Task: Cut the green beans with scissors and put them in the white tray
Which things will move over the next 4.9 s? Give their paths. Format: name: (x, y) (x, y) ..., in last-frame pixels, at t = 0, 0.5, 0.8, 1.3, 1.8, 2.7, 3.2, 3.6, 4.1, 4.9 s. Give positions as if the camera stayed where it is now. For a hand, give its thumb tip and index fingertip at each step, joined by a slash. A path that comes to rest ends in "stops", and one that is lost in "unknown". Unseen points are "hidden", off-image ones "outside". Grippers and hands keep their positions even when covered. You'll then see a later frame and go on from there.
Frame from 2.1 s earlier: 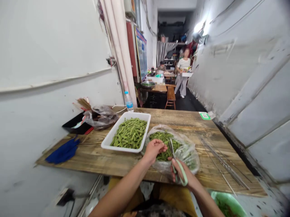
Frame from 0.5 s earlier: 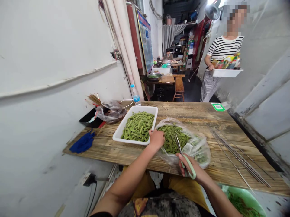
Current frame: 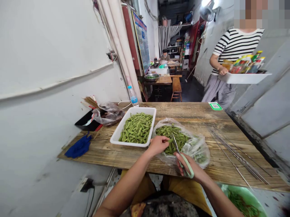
scissors with pale green handles: (180, 157) (180, 155) (180, 155) (179, 156) (186, 155) (182, 157) (181, 156) (182, 156) (183, 157) (186, 156)
green bean pod: (169, 140) (170, 142) (170, 141) (170, 138) (139, 124) hidden hidden hidden hidden hidden
green bean pod: hidden hidden hidden hidden hidden (169, 137) (171, 139) (173, 141) (172, 143) hidden
left hand: (168, 143)/(171, 142) (170, 144)/(173, 143) (172, 143)/(171, 142) (172, 139)/(169, 140) (143, 123)/(141, 123) (169, 136)/(172, 135) (171, 140)/(174, 139) (173, 142)/(175, 141) (174, 141)/(172, 140) (149, 127)/(149, 121)
right hand: (175, 154)/(178, 161) (176, 153)/(176, 160) (175, 154)/(174, 156) (175, 153)/(172, 157) (183, 150)/(178, 154) (177, 155)/(177, 160) (176, 155)/(176, 160) (176, 155)/(180, 162) (178, 153)/(177, 160) (182, 151)/(180, 159)

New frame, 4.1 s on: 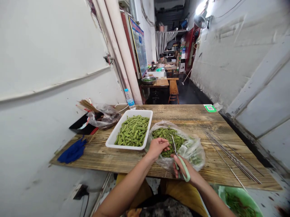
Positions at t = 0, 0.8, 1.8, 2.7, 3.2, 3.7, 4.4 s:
green bean pod: hidden hidden (167, 148) (169, 147) (169, 148) (157, 131) hidden
left hand: (170, 143)/(168, 142) (145, 130)/(145, 124) (167, 150)/(168, 149) (170, 147)/(168, 147) (171, 145)/(166, 146) (157, 135)/(159, 134) (169, 140)/(170, 141)

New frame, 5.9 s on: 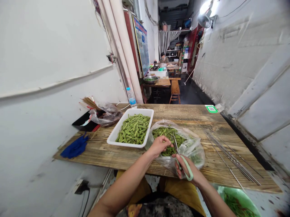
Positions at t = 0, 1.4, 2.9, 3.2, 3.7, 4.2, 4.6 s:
green bean pod: hidden hidden (167, 140) (165, 138) (167, 139) (154, 132) hidden
left hand: (173, 142)/(169, 143) (161, 136)/(161, 135) (170, 142)/(168, 143) (165, 135)/(162, 136) (168, 136)/(163, 139) (155, 130)/(154, 131) (166, 132)/(165, 133)
right hand: (176, 155)/(174, 160) (176, 157)/(177, 164) (171, 159)/(173, 161) (172, 156)/(172, 159) (171, 154)/(173, 164) (170, 156)/(172, 163) (179, 153)/(177, 161)

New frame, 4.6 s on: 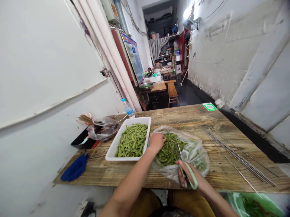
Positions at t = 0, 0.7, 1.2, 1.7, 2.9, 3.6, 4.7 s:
scissors with pale green handles: (184, 164) (178, 165) (183, 166) (183, 166) (186, 165) (189, 163) (180, 164)
green bean pod: hidden (167, 150) (167, 143) (170, 146) hidden hidden hidden
left hand: (165, 139)/(164, 140) (168, 149)/(169, 153) (168, 142)/(168, 142) (173, 144)/(171, 145) (169, 136)/(169, 141) (171, 136)/(171, 136) (172, 141)/(168, 144)
right hand: (179, 161)/(179, 170) (171, 164)/(174, 170) (178, 164)/(180, 174) (177, 165)/(176, 168) (181, 163)/(182, 170) (184, 162)/(183, 164) (176, 160)/(176, 169)

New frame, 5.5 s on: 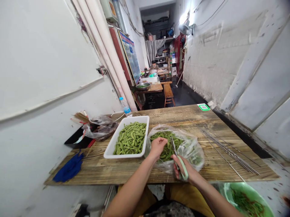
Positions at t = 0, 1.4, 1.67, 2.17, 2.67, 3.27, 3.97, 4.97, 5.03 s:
scissors with pale green handles: (177, 157) (183, 161) (183, 161) (182, 162) (177, 159) (178, 159) (179, 160) (183, 161) (182, 160)
green bean pod: (166, 141) (132, 127) hidden hidden hidden hidden hidden hidden hidden
green bean pod: hidden hidden hidden hidden (160, 142) (165, 143) (167, 147) hidden hidden
left hand: (168, 138)/(167, 141) (133, 127)/(134, 125) (150, 132)/(151, 132) unknown
right hand: (172, 155)/(173, 163) (179, 162)/(178, 163) (179, 162)/(178, 163) (176, 164)/(176, 163) (172, 159)/(172, 162) (171, 159)/(175, 164) (173, 163)/(174, 165) (178, 161)/(177, 163) (178, 161)/(177, 163)

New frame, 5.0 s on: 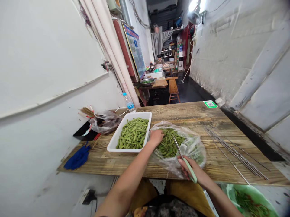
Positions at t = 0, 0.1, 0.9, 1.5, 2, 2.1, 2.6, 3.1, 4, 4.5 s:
scissors with pale green handles: (184, 159) (183, 158) (178, 155) (178, 158) (184, 158) (184, 157) (181, 158) (177, 156) (174, 155) (178, 157)
green bean pod: hidden hidden (162, 139) (167, 144) hidden hidden hidden hidden hidden hidden
left hand: (164, 135)/(163, 136) (164, 134)/(164, 135) (164, 138)/(165, 138) (168, 144)/(168, 144) (166, 138)/(166, 138) (168, 139)/(167, 140) (168, 138)/(167, 139) (165, 135)/(164, 138) (167, 138)/(164, 142) (167, 139)/(164, 142)
right hand: (178, 159)/(177, 161) (178, 159)/(177, 161) (172, 156)/(174, 160) (172, 159)/(175, 164) (180, 158)/(180, 161) (180, 158)/(180, 161) (176, 158)/(177, 161) (171, 153)/(172, 161) (169, 154)/(173, 161) (172, 156)/(175, 163)

